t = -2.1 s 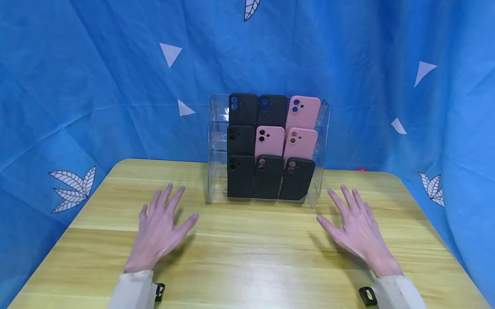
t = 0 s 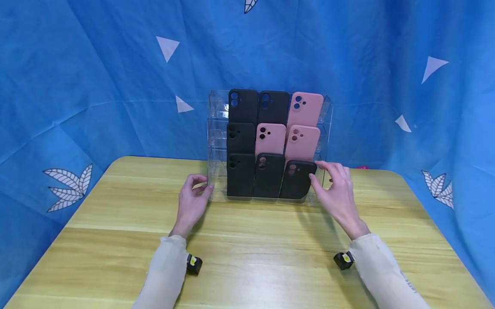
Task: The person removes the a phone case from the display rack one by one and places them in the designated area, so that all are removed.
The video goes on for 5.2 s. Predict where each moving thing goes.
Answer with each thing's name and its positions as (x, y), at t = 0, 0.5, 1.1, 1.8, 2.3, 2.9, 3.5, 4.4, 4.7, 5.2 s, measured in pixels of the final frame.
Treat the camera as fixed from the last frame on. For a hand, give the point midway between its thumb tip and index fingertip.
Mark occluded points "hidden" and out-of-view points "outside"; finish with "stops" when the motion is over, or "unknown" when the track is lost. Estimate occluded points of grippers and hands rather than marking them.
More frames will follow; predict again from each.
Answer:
black phone case: (298, 179) (296, 182) (298, 176) (299, 171) (286, 190) (273, 207) (261, 217) (244, 228) (241, 228) (238, 229)
right hand: (313, 169) (311, 171) (312, 164) (314, 154) (300, 170) (286, 186) (270, 194) (253, 205) (249, 207) (247, 207)

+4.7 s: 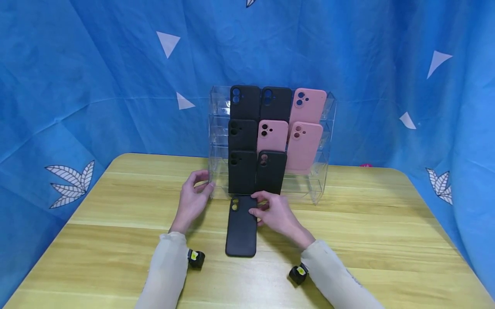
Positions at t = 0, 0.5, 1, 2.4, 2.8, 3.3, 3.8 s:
right hand: (251, 204) (249, 205) (252, 204) (284, 167) (285, 161) stops

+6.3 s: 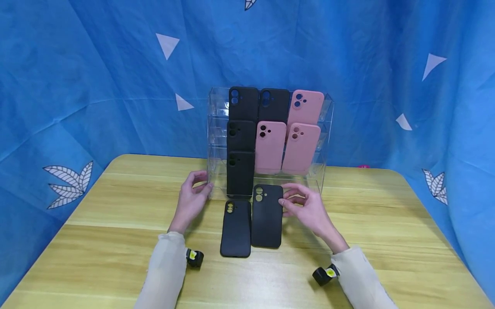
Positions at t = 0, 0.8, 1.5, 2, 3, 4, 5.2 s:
black phone case: (267, 216) (268, 227) stops
right hand: (282, 194) (279, 203) (276, 207) (276, 207) (276, 200) (267, 179) (255, 162)

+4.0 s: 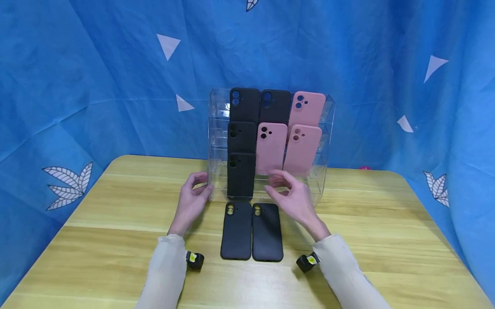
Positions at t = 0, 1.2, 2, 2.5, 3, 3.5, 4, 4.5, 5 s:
black phone case: (241, 175) (241, 175) (241, 175) (241, 176) (241, 177) (241, 175) (245, 171) (253, 173) (263, 182)
right hand: (268, 180) (256, 164) (254, 163) (255, 167) (254, 165) (254, 162) (259, 157) (268, 157) (278, 163)

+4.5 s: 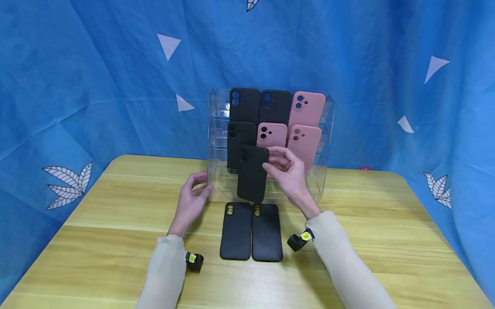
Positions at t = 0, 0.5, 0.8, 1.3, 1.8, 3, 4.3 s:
black phone case: (253, 173) (263, 182) (267, 189) (273, 200) (283, 210) (298, 231) (295, 233)
right hand: (268, 157) (278, 163) (281, 168) (286, 177) (293, 186) (303, 206) (303, 209)

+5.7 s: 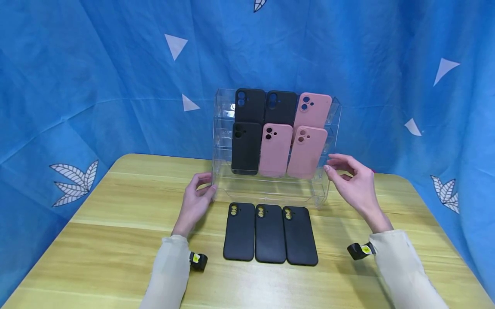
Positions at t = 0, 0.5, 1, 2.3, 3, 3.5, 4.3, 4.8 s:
pink phone case: (307, 152) (307, 152) (307, 152) (306, 155) (308, 150) (313, 146) (317, 150) (321, 166)
right hand: (327, 162) (328, 149) (323, 140) (324, 142) (325, 139) (332, 137) (339, 141) (341, 149)

